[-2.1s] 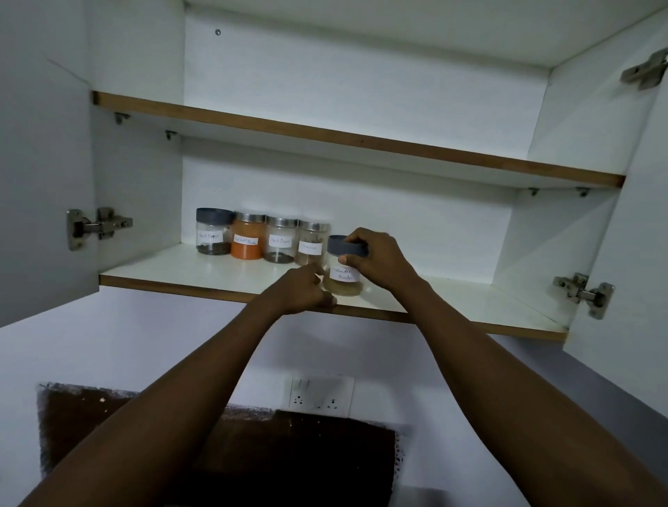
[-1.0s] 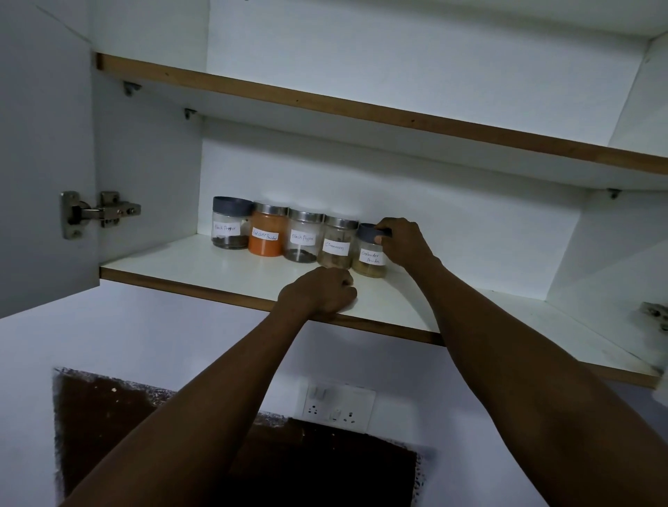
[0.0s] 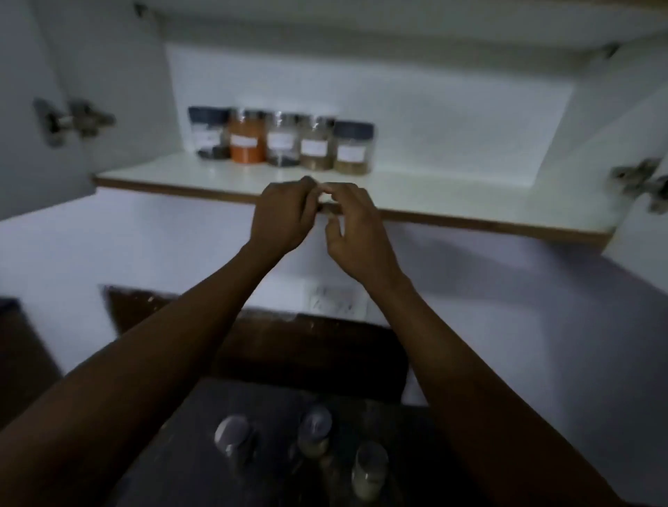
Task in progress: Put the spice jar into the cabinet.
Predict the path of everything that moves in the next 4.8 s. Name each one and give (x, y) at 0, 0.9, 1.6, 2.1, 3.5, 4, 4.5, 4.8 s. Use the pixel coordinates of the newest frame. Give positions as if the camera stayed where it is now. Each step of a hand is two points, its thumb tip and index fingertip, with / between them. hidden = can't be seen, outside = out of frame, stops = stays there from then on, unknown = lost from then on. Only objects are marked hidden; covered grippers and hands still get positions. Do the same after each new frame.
steel-lidded jar of brown cinnamon pieces: hidden hidden (169, 437) (270, 273) (371, 159) (386, 159) stops
left hand: (315, 194)/(315, 199) outside (190, 455)/(183, 408) (263, 267)/(267, 241) (357, 156)/(368, 164) (359, 172)/(365, 172) (357, 180)/(364, 172) (357, 181)/(364, 172)
right hand: (337, 219)/(326, 188) outside (176, 472)/(185, 403) (259, 272)/(282, 219) (376, 152)/(376, 123) (393, 150)/(393, 130) (409, 143)/(401, 127) (398, 139)/(404, 130)

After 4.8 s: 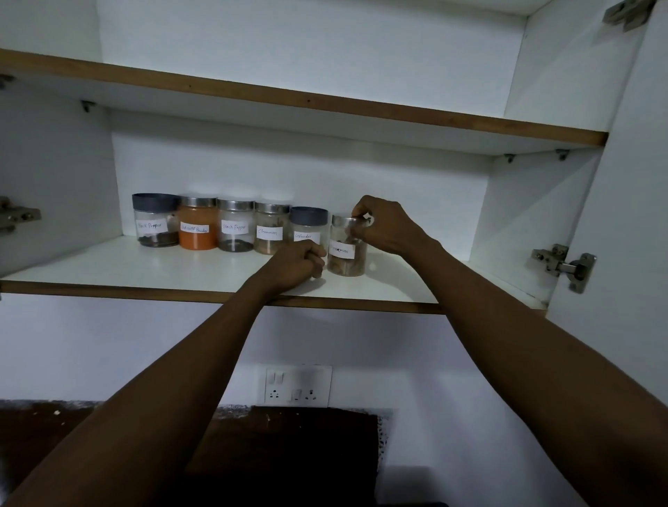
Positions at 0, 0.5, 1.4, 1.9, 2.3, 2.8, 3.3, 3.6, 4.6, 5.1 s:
steel-lidded jar of green fennel: outside outside outside outside outside outside outside (338, 490) (367, 325) (397, 260)
left hand: (317, 269)/(322, 259) (318, 276)/(321, 258) (318, 269)/(318, 249) (353, 375)/(357, 342) outside outside outside outside/(322, 432) (391, 371)/(351, 304) (403, 304)/(374, 251)
right hand: (353, 229)/(357, 220) (358, 230)/(358, 215) (352, 226)/(353, 193) (407, 436)/(401, 407) outside outside outside outside/(352, 434) (371, 322)/(376, 269) (396, 243)/(400, 220)

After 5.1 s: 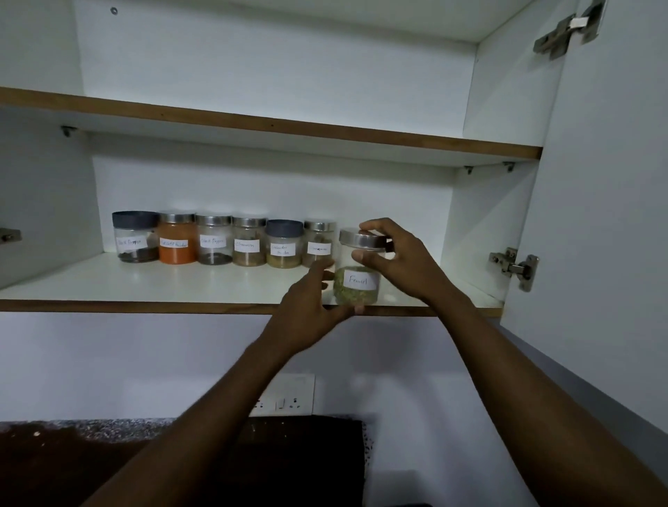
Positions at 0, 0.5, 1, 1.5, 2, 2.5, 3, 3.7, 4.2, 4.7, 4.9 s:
steel-lidded jar of green fennel: (359, 268) (354, 260) (348, 249) (350, 246) (348, 245) stops
steel-lidded jar of dark cloves: hidden hidden hidden hidden hidden hidden hidden outside outside outside (217, 429)
left hand: (363, 307)/(338, 260) (341, 290)/(329, 283) (339, 289)/(328, 279) (340, 288)/(328, 276) (340, 288)/(328, 277) (340, 288)/(328, 278) (326, 284)/(323, 288) outside outside outside/(176, 467) (182, 445)/(175, 398)
right hand: (356, 252)/(360, 230) (352, 253)/(357, 233) (346, 243)/(351, 225) (350, 240)/(351, 225) (351, 238)/(383, 208) (349, 266)/(362, 253) (348, 280)/(366, 268) outside outside outside/(199, 477) (165, 470)/(214, 394)

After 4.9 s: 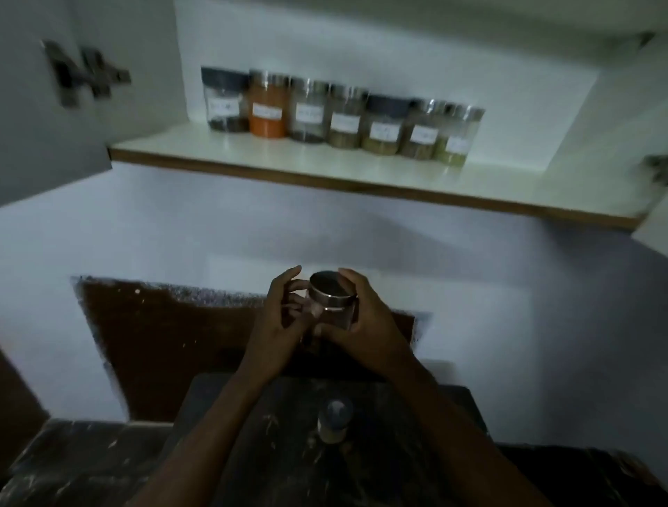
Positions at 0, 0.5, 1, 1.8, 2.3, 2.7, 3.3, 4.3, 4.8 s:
steel-lidded jar of dark cloves: (329, 302) (444, 137) (454, 153) (461, 153) (477, 152) (488, 151) (504, 153) (498, 152) (506, 150)
left hand: (318, 308)/(302, 270) (455, 175)/(429, 115) (471, 191)/(444, 137) (460, 185)/(442, 145) (485, 185)/(470, 157) (483, 183)/(459, 150) (479, 188)/(469, 155) (488, 175)/(473, 139) (484, 184)/(476, 152)
right hand: (310, 325)/(336, 271) (451, 138)/(472, 79) (449, 138)/(454, 105) (477, 135)/(476, 112) (487, 137)/(490, 119) (524, 143)/(505, 121) (523, 118)/(530, 107) (518, 131)/(525, 133) (515, 132)/(513, 121)

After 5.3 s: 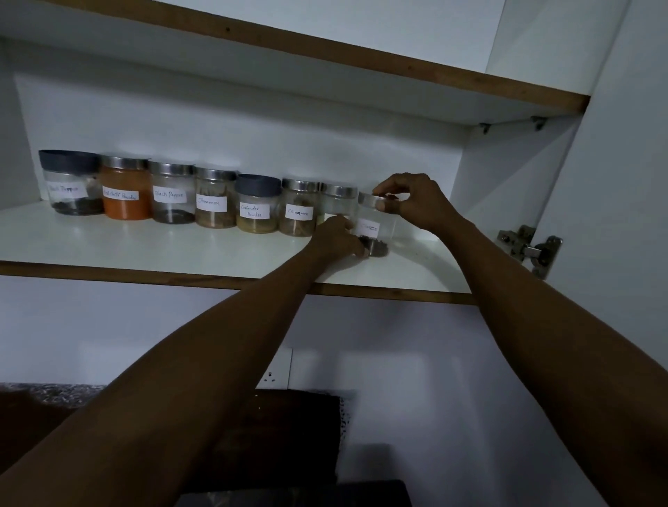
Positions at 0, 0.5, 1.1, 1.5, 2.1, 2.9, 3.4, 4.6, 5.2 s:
steel-lidded jar of dark cloves: (373, 225) (376, 217) (373, 215) (374, 214) (396, 211) stops
grey-lidded jar of olive-brown powder: hidden hidden hidden hidden hidden outside outside (366, 243) (389, 246)
left hand: (364, 252)/(352, 233) (359, 256)/(353, 239) (362, 252)/(342, 219) (362, 250)/(343, 219) (379, 263)/(366, 277) outside outside (397, 300)/(340, 242) (387, 286)/(360, 244)
right hand: (379, 205)/(377, 195) (384, 203)/(378, 193) (383, 211)/(382, 186) (375, 233)/(397, 214) (389, 269)/(391, 246) outside outside (385, 249)/(386, 202) (401, 250)/(397, 218)

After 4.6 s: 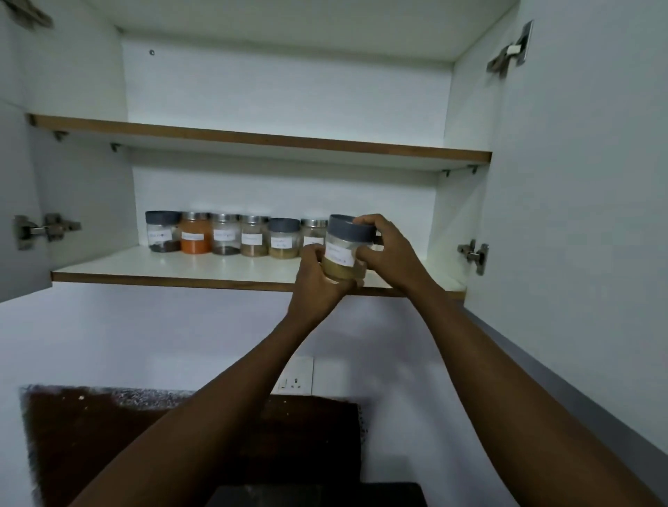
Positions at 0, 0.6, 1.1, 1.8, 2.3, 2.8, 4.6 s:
grey-lidded jar of olive-brown powder: (347, 249) (372, 257) (388, 253) (394, 249) (395, 247) (398, 245) (398, 241)
left hand: (365, 280)/(332, 250) (373, 284)/(354, 258) (391, 277)/(374, 259) (387, 268)/(372, 251) (383, 263)/(376, 250) (391, 268)/(386, 259) (394, 263)/(389, 261)
right hand: (357, 252)/(357, 225) (380, 258)/(376, 238) (391, 249)/(390, 236) (409, 247)/(402, 234) (419, 259)/(423, 251) (418, 252)/(411, 257) (407, 259)/(411, 262)

